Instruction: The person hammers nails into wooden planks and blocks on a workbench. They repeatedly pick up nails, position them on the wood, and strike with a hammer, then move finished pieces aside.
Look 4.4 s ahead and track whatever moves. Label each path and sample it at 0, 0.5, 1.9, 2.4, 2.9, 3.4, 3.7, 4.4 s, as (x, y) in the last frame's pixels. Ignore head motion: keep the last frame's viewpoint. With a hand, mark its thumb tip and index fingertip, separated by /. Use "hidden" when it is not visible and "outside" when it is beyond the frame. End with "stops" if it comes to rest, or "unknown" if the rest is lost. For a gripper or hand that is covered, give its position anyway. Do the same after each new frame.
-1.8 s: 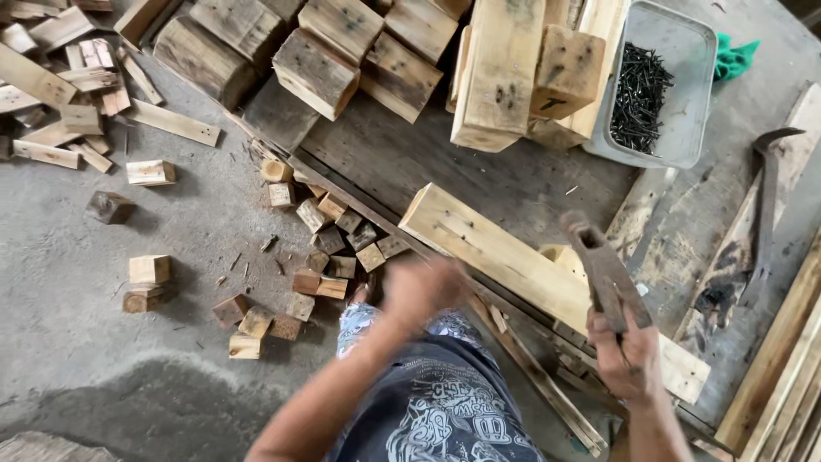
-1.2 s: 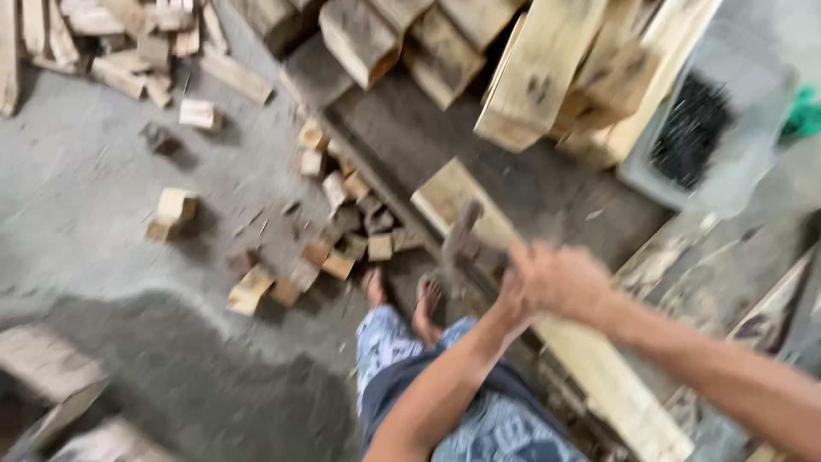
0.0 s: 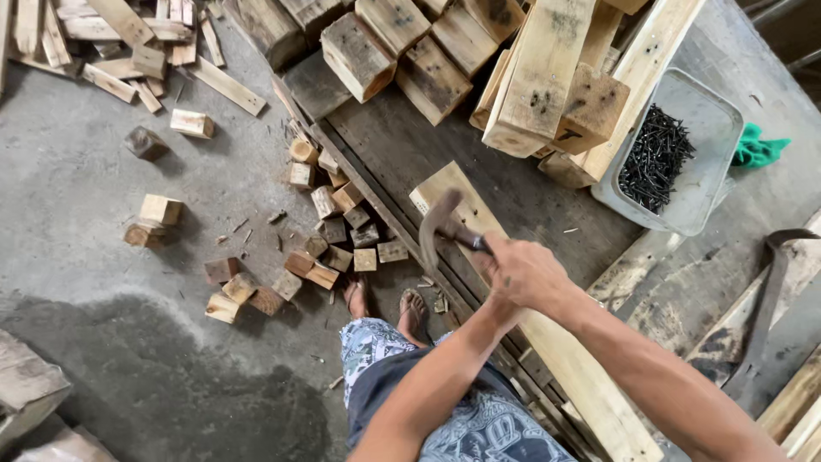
rusty claw hammer: (457, 232) (478, 236) (487, 215) (484, 206) (496, 188) (532, 208) (628, 384) outside
left hand: (557, 273)/(548, 269) (564, 265)/(552, 269) (528, 277)/(511, 284) (525, 276)/(511, 279) (524, 264)/(515, 266) (521, 264)/(511, 271) (543, 280)/(526, 277) (498, 280)/(488, 265)
right hand: (471, 271)/(478, 257) (491, 274)/(503, 261) (505, 230)/(510, 206) (509, 215)/(517, 201) (492, 212)/(507, 199) (528, 234)/(550, 226) (591, 386)/(603, 396) outside

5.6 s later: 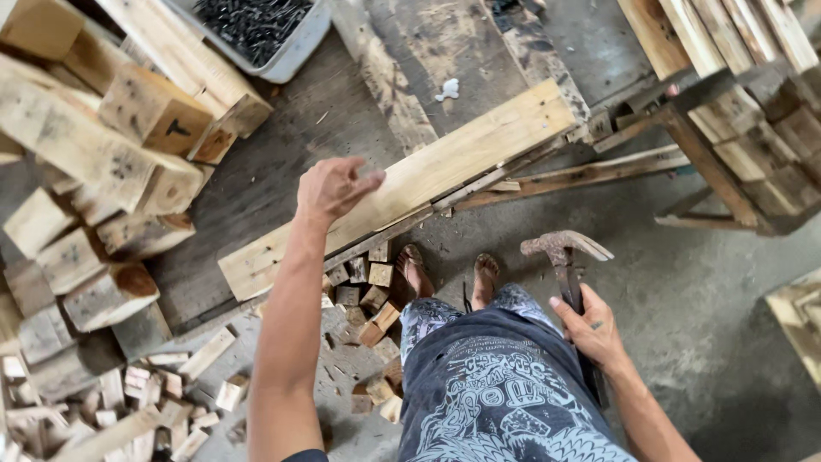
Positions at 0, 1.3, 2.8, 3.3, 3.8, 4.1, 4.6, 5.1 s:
rusty claw hammer: (570, 287) (543, 286) (504, 218) (524, 219) (572, 263) (558, 257) (546, 249) (554, 268)
long pale wooden plank: (404, 189) (404, 189) (404, 189) (404, 189) (409, 206) (411, 207) (410, 211) (409, 215)
small dark nail: hidden (365, 220) (409, 202) (412, 206) stops
left hand: (378, 168)/(359, 168) (397, 214)/(395, 202) (427, 208)/(430, 198) (429, 215)/(412, 184) (397, 250)/(369, 204) (399, 249)/(372, 203) (400, 250)/(376, 209) (400, 254)/(378, 201)
right hand: (554, 301)/(563, 307) (534, 304)/(544, 308) (507, 243)/(514, 213) (520, 242)/(533, 233) (561, 277)/(565, 282) (548, 278)/(553, 279) (528, 273)/(536, 267) (535, 288)/(543, 285)

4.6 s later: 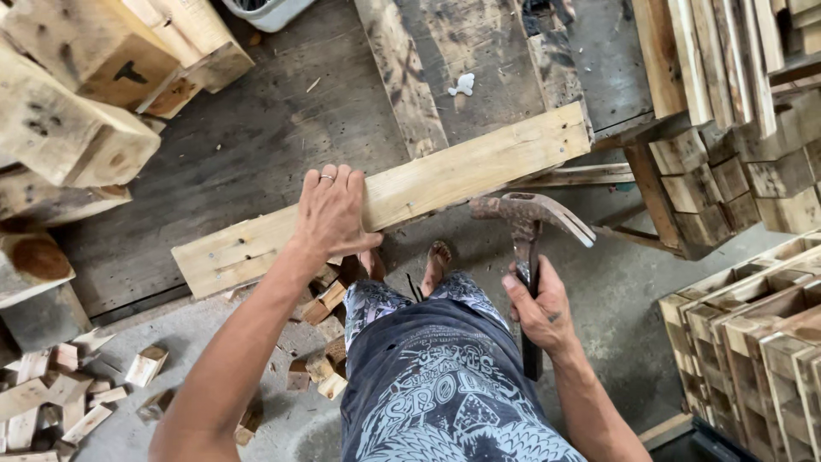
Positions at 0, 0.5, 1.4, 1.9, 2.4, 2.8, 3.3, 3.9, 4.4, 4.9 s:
rusty claw hammer: (526, 257) (526, 273) (522, 259) (500, 279) (481, 269) (706, 279) (704, 249) (710, 314) (620, 253) (473, 225)
left hand: (374, 238)/(352, 189) (374, 242)/(356, 181) (376, 240)/(355, 187) (382, 240)/(352, 196) (378, 243)/(351, 195) (391, 230)/(362, 187) (391, 229)/(362, 186) (388, 227)/(361, 185) (388, 220)/(364, 178) (384, 218)/(369, 177)
right hand: (506, 279)/(513, 273) (506, 291)/(513, 288) (502, 285)/(510, 278) (485, 296)/(497, 294) (471, 287)/(483, 288) (596, 290)/(590, 275) (613, 282)/(603, 265) (531, 260)/(533, 249) (489, 249)/(499, 247) (472, 246)/(490, 223)

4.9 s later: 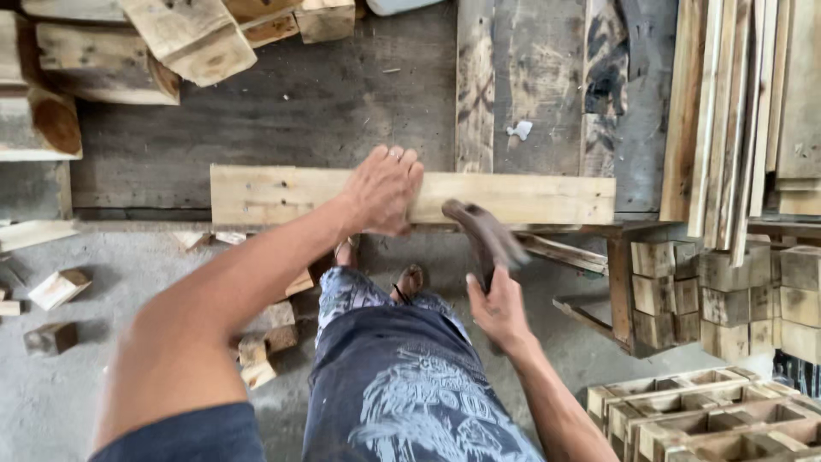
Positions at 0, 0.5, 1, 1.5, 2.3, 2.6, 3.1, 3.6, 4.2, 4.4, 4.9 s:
rusty claw hammer: (488, 257) (487, 267) (496, 255) (491, 257) (485, 260) (487, 257) (565, 256) (626, 213) (715, 297) (505, 236) (518, 245)
small dark nail: hidden hidden hidden hidden (316, 195) (394, 180) (435, 180) (437, 184) (437, 184) hidden hidden
left hand: (403, 222)/(405, 180) (414, 211)/(414, 172) (417, 221)/(412, 173) (383, 159)/(392, 136) (336, 186)/(325, 190) (401, 185)/(400, 175) (433, 182)/(431, 178) (408, 175)/(405, 143) (380, 174)/(372, 167) (384, 173)/(376, 162) (391, 195)/(380, 164)
right hand: (481, 274)/(502, 260) (472, 279)/(489, 270) (474, 278)/(493, 265) (469, 271)/(485, 271) (463, 271)/(475, 268) (465, 270)/(477, 271) (534, 280)/(541, 261) (580, 261)/(588, 243) (645, 294)/(647, 257) (498, 242)/(516, 222) (508, 265)/(524, 257)

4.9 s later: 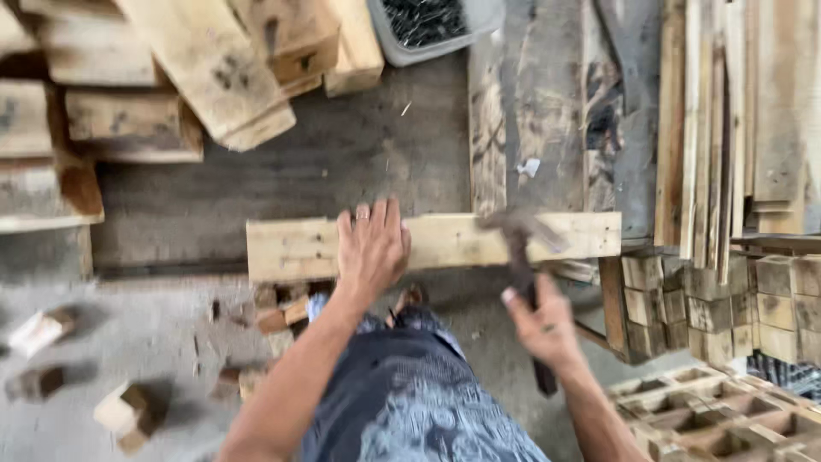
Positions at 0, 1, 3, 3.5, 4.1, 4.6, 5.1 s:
rusty claw hammer: (522, 272) (513, 275) hidden hidden (478, 235) (352, 157) (542, 199)
long pale wooden plank: (434, 241) (435, 239) outside outside stops
left hand: (401, 231)/(390, 201) (405, 223)/(395, 188) outside outside outside outside (411, 165)/(414, 145)
right hand: (514, 292)/(528, 283) (507, 303)/(515, 295) unknown

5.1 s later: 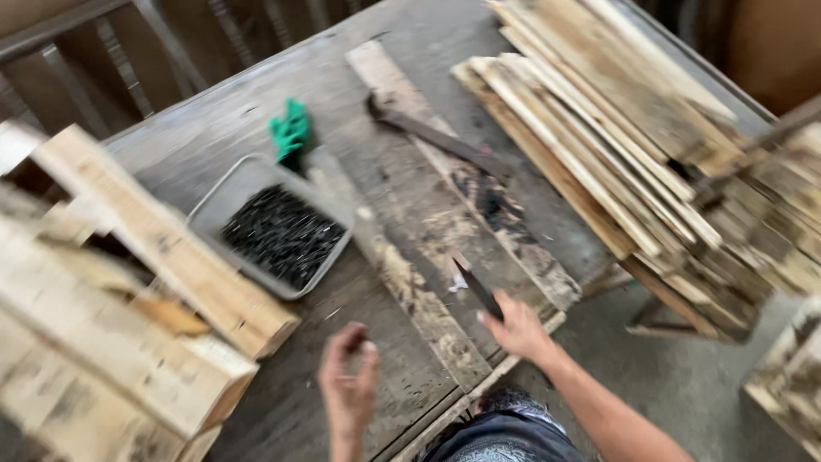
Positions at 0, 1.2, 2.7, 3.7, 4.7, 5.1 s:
rusty claw hammer: (485, 298) hidden (498, 236) stops
pale two-layer wooden block: hidden (691, 253) (346, 436) (311, 447) stops
grey-brown stamped wooden block: hidden (693, 289) (400, 375) (394, 383) (404, 386) (413, 382)
pale wooden block with dark holes and brown end: hidden (711, 323) (451, 329) (487, 306) stops
left hand: (365, 349)/(357, 331) (688, 252)/(666, 249) (349, 439)/(313, 450) (405, 407)/(381, 339) (414, 390)/(369, 367) (417, 419)/(398, 353)
right hand: (478, 316)/(489, 301) (763, 319)/(781, 329) (463, 342)/(470, 313) (503, 332)/(493, 280) (501, 326)/(500, 273) (517, 324)/(496, 277)

